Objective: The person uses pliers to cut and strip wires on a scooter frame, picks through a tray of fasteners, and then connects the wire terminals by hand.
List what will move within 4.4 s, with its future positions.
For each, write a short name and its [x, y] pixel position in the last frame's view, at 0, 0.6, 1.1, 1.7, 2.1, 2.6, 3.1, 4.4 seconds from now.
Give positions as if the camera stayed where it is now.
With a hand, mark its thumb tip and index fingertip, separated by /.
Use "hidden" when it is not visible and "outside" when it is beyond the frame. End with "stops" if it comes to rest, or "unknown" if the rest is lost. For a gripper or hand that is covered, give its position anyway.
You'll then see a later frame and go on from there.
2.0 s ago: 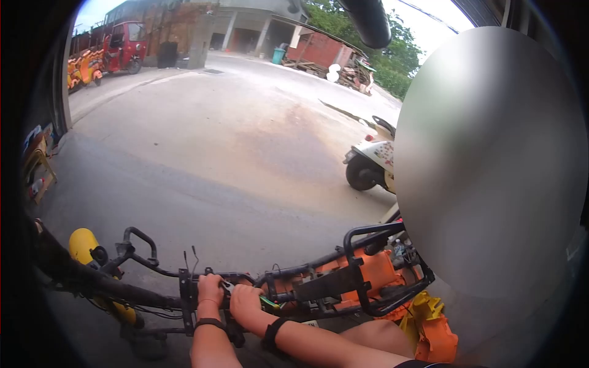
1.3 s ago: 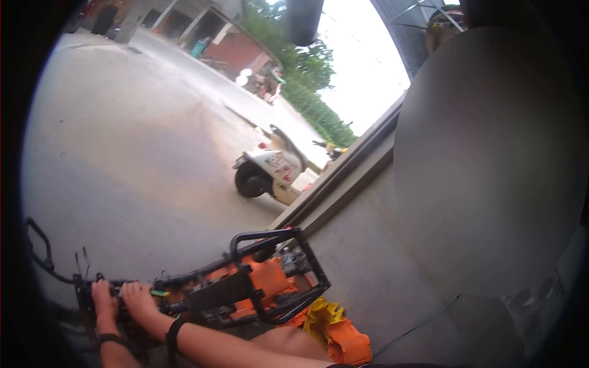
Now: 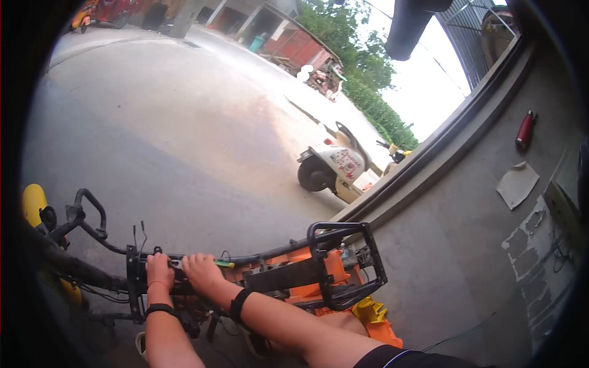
pliers with green and yellow handles: [198, 264] [196, 278] [199, 259] [200, 277] [202, 263] [198, 276] [201, 264] [197, 258]
right hand: [191, 275]/[189, 257] [187, 288]/[194, 270] [200, 269]/[190, 253] [191, 284]/[194, 262] [209, 276]/[193, 254] [193, 286]/[193, 267] [196, 279]/[189, 256] [206, 271]/[187, 254]

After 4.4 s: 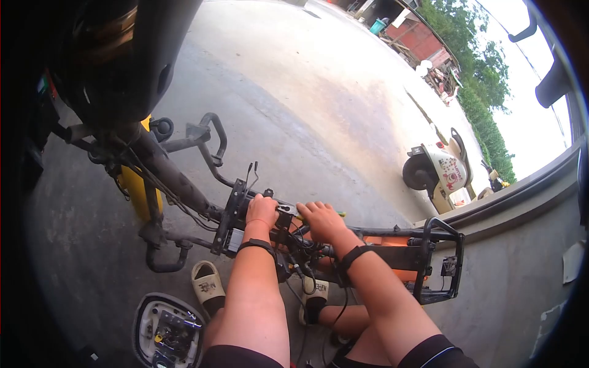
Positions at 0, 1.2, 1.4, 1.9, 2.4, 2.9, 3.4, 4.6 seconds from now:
pliers with green and yellow handles: [308, 213] [309, 209] [308, 206] [297, 229] [308, 212] [303, 225] [304, 223] [293, 230]
right hand: [311, 227]/[300, 205] [313, 224]/[301, 205] [312, 220]/[302, 204] [291, 237]/[297, 222] [304, 224]/[301, 208] [297, 233]/[300, 214] [298, 229]/[300, 213] [284, 238]/[296, 221]

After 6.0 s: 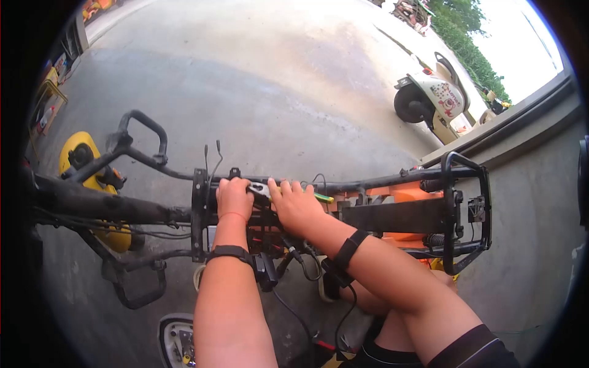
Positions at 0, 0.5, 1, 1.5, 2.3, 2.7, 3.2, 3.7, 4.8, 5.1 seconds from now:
pliers with green and yellow handles: [285, 193] [283, 191] [284, 200] [275, 214] [285, 187] [278, 208] [285, 177] [281, 201] [273, 212] [286, 195]
right hand: [279, 204]/[274, 181] [274, 204]/[272, 179] [277, 211]/[274, 188] [260, 210]/[272, 193] [282, 204]/[271, 186] [263, 212]/[272, 191] [285, 194]/[271, 177] [272, 207]/[276, 187] [262, 216]/[278, 206] [283, 210]/[282, 187]

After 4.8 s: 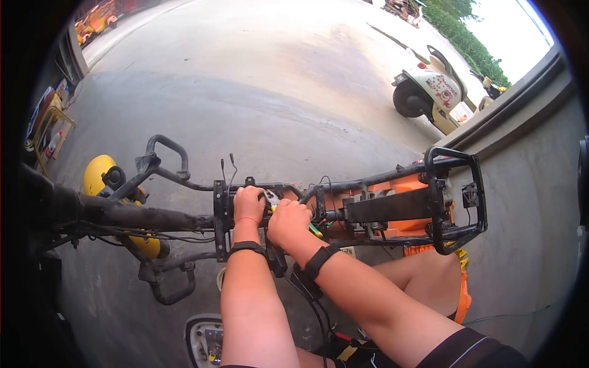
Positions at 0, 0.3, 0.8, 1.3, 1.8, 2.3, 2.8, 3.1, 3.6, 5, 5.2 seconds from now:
pliers with green and yellow handles: [286, 213] [296, 197] [297, 192] [291, 207] [294, 179] [289, 209] [295, 180] [297, 185] [291, 207] [285, 216] [289, 206]
right hand: [278, 216]/[290, 206] [295, 210]/[292, 190] [293, 202]/[292, 187] [285, 221]/[292, 199] [299, 186]/[288, 176] [279, 220]/[291, 200] [299, 187]/[285, 176] [298, 195]/[289, 180] [290, 221]/[291, 200] [279, 226]/[289, 205] [281, 222]/[292, 199]

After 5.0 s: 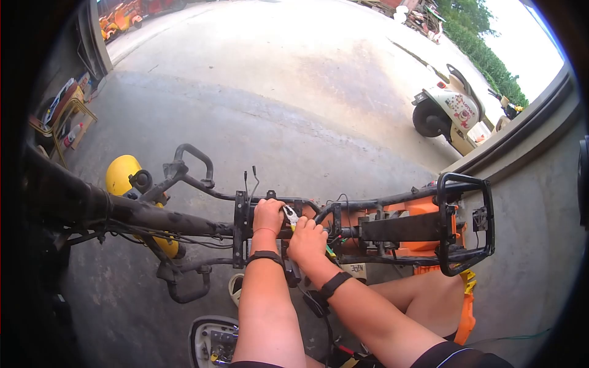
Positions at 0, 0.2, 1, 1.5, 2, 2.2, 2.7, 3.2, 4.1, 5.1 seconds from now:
pliers with green and yellow handles: [302, 230] [307, 221] [314, 206] [303, 227] [313, 202] [313, 202] [305, 226] [309, 210] [383, 238] [378, 237]
left hand: [280, 210]/[283, 205] [281, 207]/[284, 205] [283, 201]/[282, 202] [280, 209]/[282, 203] [279, 207]/[282, 207] [282, 208]/[282, 203] [266, 207]/[267, 200] [278, 210]/[277, 199] [292, 225]/[293, 205] [291, 222]/[290, 208]
right hand: [296, 239]/[307, 220] [298, 235]/[310, 214] [323, 214]/[308, 199] [298, 238]/[305, 220] [322, 209]/[306, 195] [321, 209]/[309, 198] [301, 234]/[308, 220] [310, 220]/[310, 206] [389, 263]/[387, 231] [387, 260]/[386, 228]

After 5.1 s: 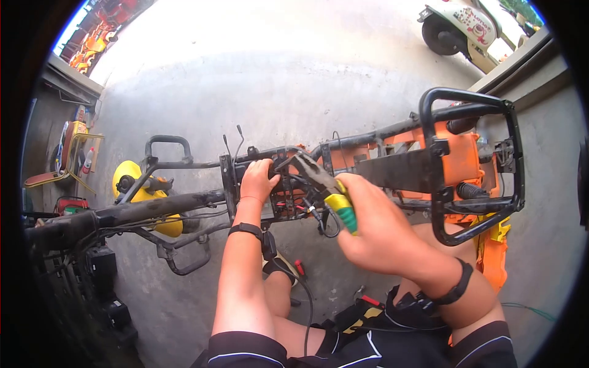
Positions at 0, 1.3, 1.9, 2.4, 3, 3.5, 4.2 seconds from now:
pliers with green and yellow handles: [331, 193] [335, 191] [340, 187] [328, 184] [294, 171] [284, 160] [293, 158]
left hand: [277, 175]/[272, 161] [276, 175]/[267, 163] [277, 172]/[271, 162] [259, 176]/[267, 171] [269, 185]/[272, 176] [271, 188]/[273, 175] [255, 185]/[268, 171]
right hand: [348, 224]/[343, 181] [351, 220]/[343, 176] [354, 216]/[349, 173] [341, 210]/[341, 180] [310, 191]/[309, 168] [299, 182]/[300, 160] [301, 168]/[292, 153]

